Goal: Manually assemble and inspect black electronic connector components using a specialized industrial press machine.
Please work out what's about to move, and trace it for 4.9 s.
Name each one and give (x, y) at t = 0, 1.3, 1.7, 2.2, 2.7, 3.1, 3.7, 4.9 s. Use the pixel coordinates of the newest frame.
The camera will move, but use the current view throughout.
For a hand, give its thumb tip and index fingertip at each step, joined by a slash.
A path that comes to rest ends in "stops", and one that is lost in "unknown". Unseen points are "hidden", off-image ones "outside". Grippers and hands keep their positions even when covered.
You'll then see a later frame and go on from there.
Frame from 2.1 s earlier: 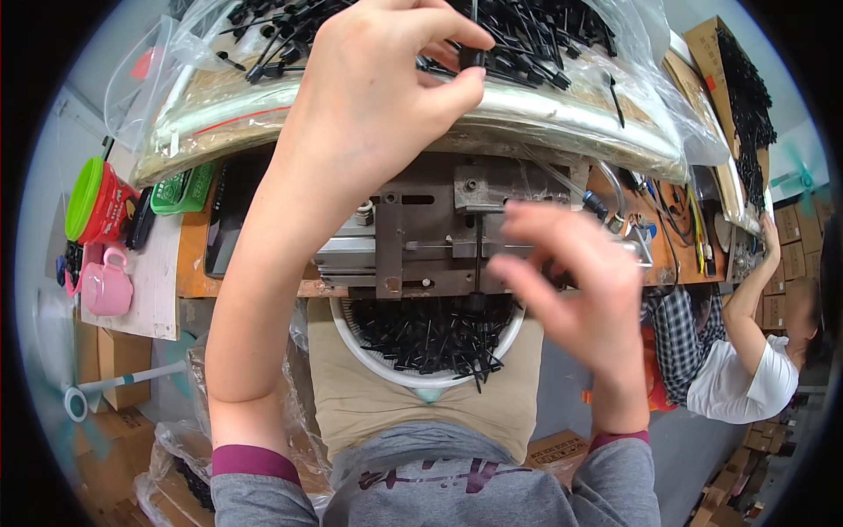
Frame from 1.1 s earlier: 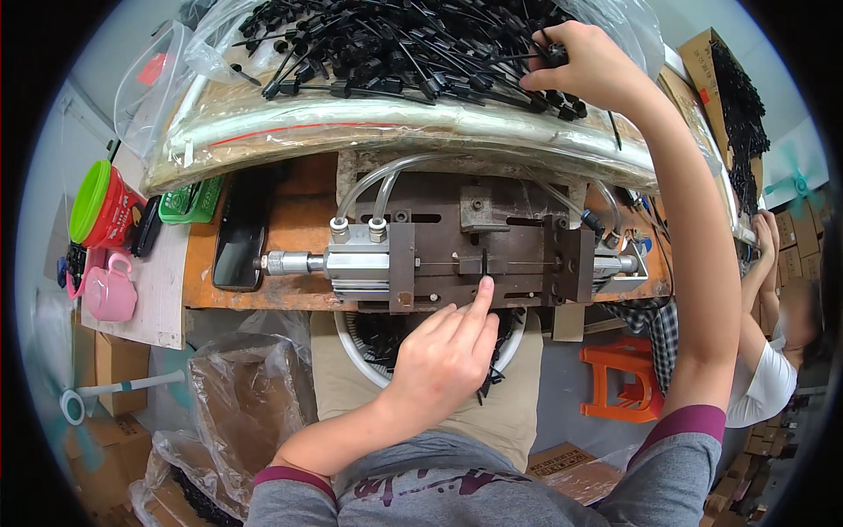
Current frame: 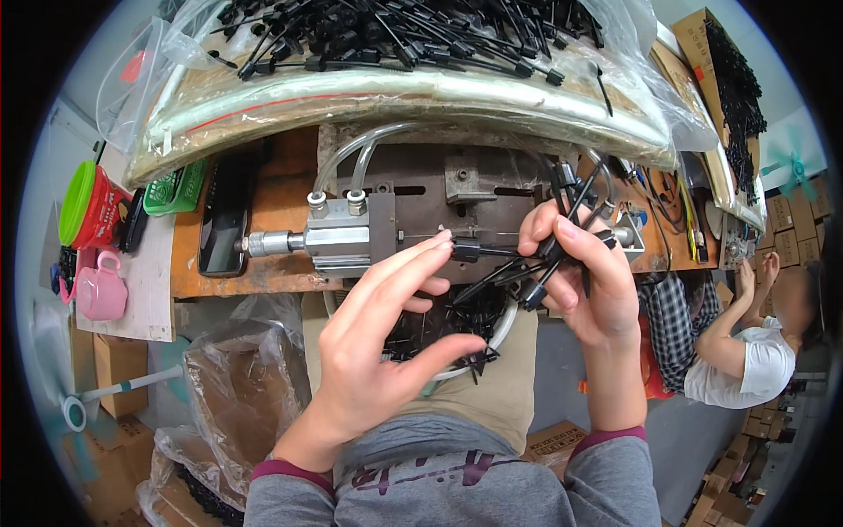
bunch of black plastic stems: (560, 248) (541, 322) (552, 317) (585, 314) (561, 300) (552, 297) (598, 319) (570, 314)
black plastic stem with cap: (490, 252) (470, 258) hidden hidden hidden hidden hidden hidden
black plastic stem with cap: hidden hidden (480, 283) (469, 225) (473, 265) hidden hidden hidden
black plastic stem with cap: hidden hidden hidden hidden hidden (493, 338) (468, 229) hidden
left hand: (471, 345)/(445, 246) (503, 341)/(507, 314) (483, 350)/(496, 311) (468, 307)/(471, 279) (504, 374)/(520, 327) (492, 385)/(510, 358) (470, 307)/(471, 283) (460, 300)/(472, 279)
right hand: (567, 215)/(538, 229) (522, 292)/(508, 315) (548, 275)/(519, 301) (571, 316)/(559, 302) (552, 293)/(536, 299) (548, 285)/(526, 300) (563, 295)/(575, 277) (556, 287)/(559, 264)

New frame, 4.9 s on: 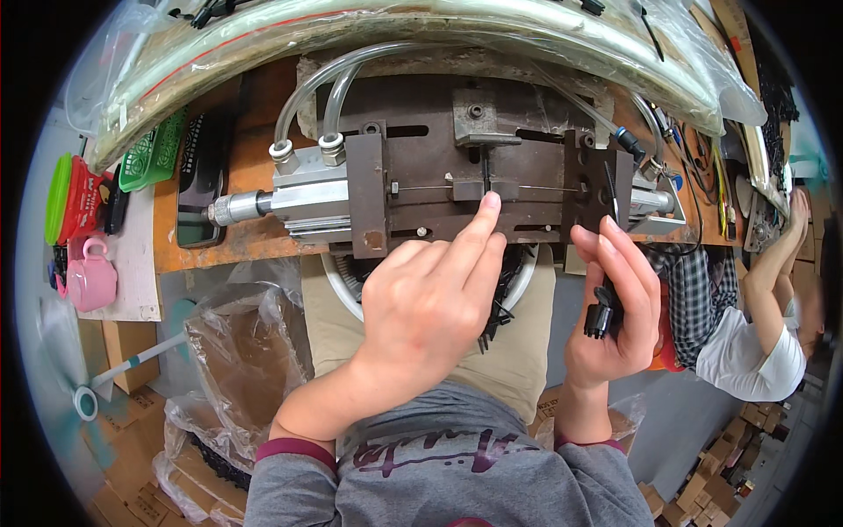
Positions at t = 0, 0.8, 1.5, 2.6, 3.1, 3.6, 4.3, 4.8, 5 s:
bunch of black plastic stems: (606, 296) (607, 267) (585, 275) hidden hidden hidden hidden hidden hidden
black plastic stem with cap: hidden (476, 184) (488, 204) hidden hidden hidden hidden hidden hidden
black plastic stem with cap: hidden hidden hidden (563, 235) (488, 180) (487, 171) (491, 201) hidden hidden
bunch of black plastic stems: hidden hidden hidden hidden hidden hidden outside (571, 205) (607, 204)
left hand: (473, 266)/(488, 241) (482, 288)/(493, 253) (526, 314)/(540, 279) (513, 327)/(539, 285) (493, 281)/(491, 254) (489, 269)/(488, 246) (497, 299)/(497, 265) (503, 297)/(519, 225) (492, 347)/(500, 292)
right hand: (591, 260)/(598, 234) (601, 256)/(612, 199) (554, 280)/(531, 233) (551, 229)/(532, 233) outside outside outside (524, 238)/(520, 211) (569, 215)/(566, 205)

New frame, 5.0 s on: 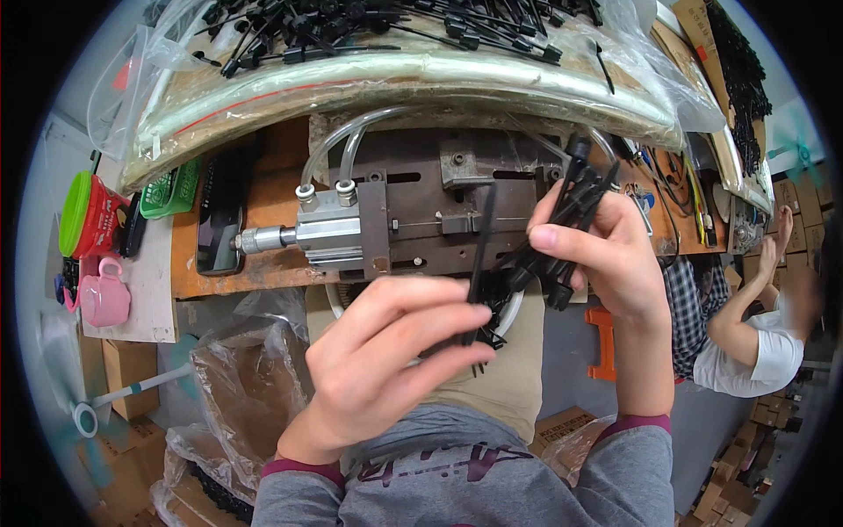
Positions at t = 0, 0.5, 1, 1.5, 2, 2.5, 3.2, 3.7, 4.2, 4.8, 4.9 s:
bunch of black plastic stems: (564, 224) (608, 266) (542, 307) (599, 279) (570, 287) (577, 290) (611, 298) (583, 313) (532, 307) (563, 321) (562, 322)
black plastic stem with cap: (479, 257) (467, 211) (468, 244) hidden hidden hidden hidden hidden hidden hidden hidden
black plastic stem with cap: hidden hidden hidden (467, 213) (469, 241) hidden hidden hidden hidden hidden hidden
black plastic stem with cap: hidden hidden hidden hidden hidden (522, 338) (469, 208) (467, 212) (369, 295) hidden hidden
left hand: (478, 352)/(478, 300) (471, 294)/(474, 270) (500, 356)/(517, 315) (472, 299)/(472, 276) (496, 336)/(517, 298) (494, 397)/(501, 358) (471, 293)/(468, 271) (474, 287)/(470, 268) (416, 321)/(436, 281) unknown
right hand: (531, 237)/(531, 229) (554, 268)/(573, 244) (522, 280)/(536, 271) (574, 269)/(578, 254) (550, 281)/(541, 281) (572, 276)/(557, 280) (564, 284)/(592, 267) (550, 291)/(571, 271) (511, 314)/(520, 282) (540, 289)/(553, 279) (536, 287)/(547, 275)

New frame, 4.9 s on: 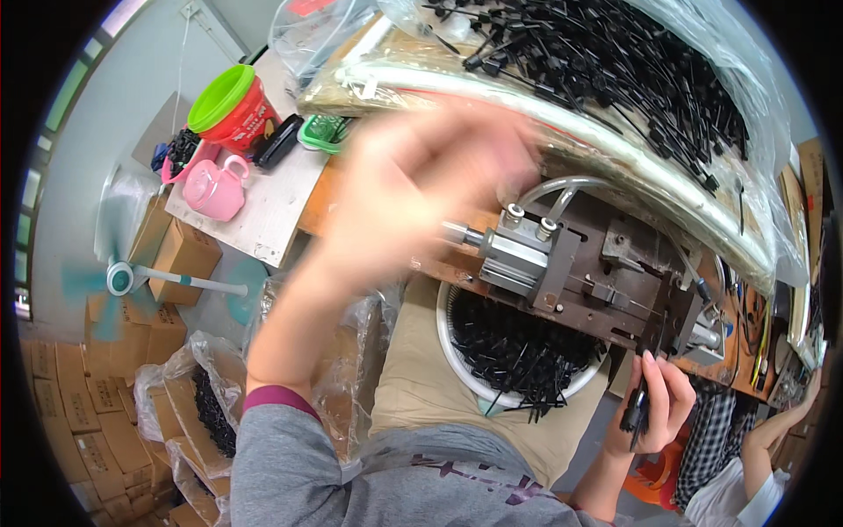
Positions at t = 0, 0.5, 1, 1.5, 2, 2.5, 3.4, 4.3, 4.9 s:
bunch of black plastic stems: (640, 398) (615, 368) (648, 374) (650, 384) (628, 370) (653, 385) (636, 390) (652, 388) hidden
black plastic stem with cap: hidden hidden (603, 288) (604, 281) (585, 338) hidden hidden hidden hidden
black plastic stem with cap: hidden hidden hidden hidden (618, 390) (606, 287) (599, 316) hidden hidden
black plastic stem with cap: hidden hidden hidden hidden hidden hidden (594, 385) (602, 282) hidden
left hand: (480, 170)/(493, 129) (576, 423)/(604, 395) (571, 366)/(590, 344) (575, 352)/(587, 330) (589, 407)/(612, 385) (568, 351)/(586, 334) (586, 403)/(614, 373) (577, 351)/(590, 331) (580, 387)/(606, 366)
right hand: (630, 363)/(646, 356) (598, 368)/(613, 347) (632, 349)/(654, 340) (630, 369)/(651, 362) (608, 377)/(627, 357) (625, 368)/(650, 366) (642, 382)/(640, 373) (664, 377)/(665, 372) (656, 382)/(668, 336)

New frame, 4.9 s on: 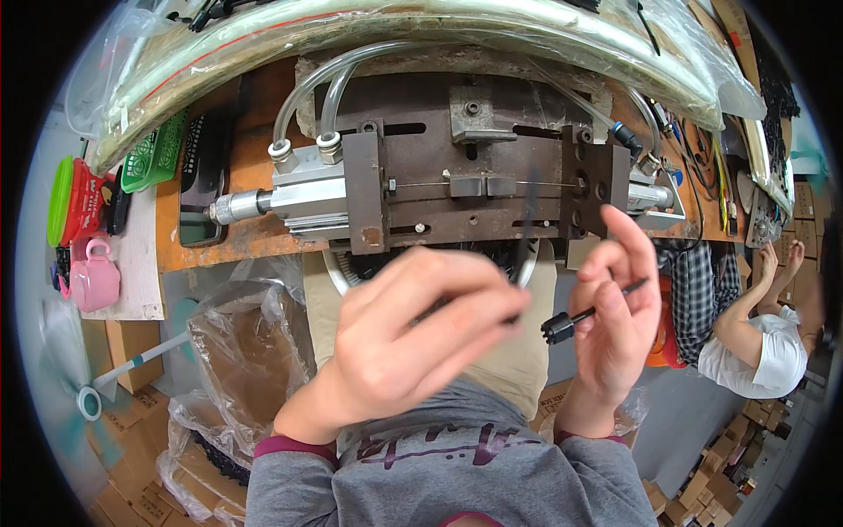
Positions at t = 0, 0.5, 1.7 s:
black plastic stem with cap: (526, 240) (482, 167) hidden
black plastic stem with cap: (585, 314) (572, 300) (487, 211)
left hand: (495, 321)/(515, 289) (476, 268)/(482, 239) (528, 331)/(541, 294)
right hand: (601, 289)/(603, 216) (589, 302)/(591, 258) (585, 303)/(599, 266)

